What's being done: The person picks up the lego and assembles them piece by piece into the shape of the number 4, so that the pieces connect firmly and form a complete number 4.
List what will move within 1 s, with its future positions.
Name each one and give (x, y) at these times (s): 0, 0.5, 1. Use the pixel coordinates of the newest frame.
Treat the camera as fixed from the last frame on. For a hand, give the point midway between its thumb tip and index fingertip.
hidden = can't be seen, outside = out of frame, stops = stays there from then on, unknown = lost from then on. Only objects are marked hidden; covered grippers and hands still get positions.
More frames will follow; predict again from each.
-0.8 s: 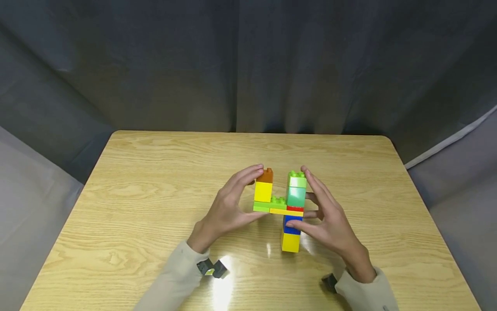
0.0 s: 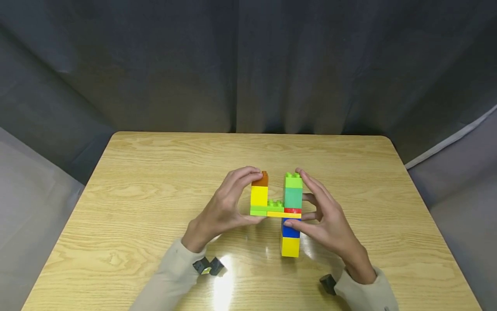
multicolored lego number 4 assembly: (283, 211) (280, 205) (272, 199)
left hand: (269, 196) (268, 190) (264, 187)
right hand: (301, 198) (296, 192) (284, 187)

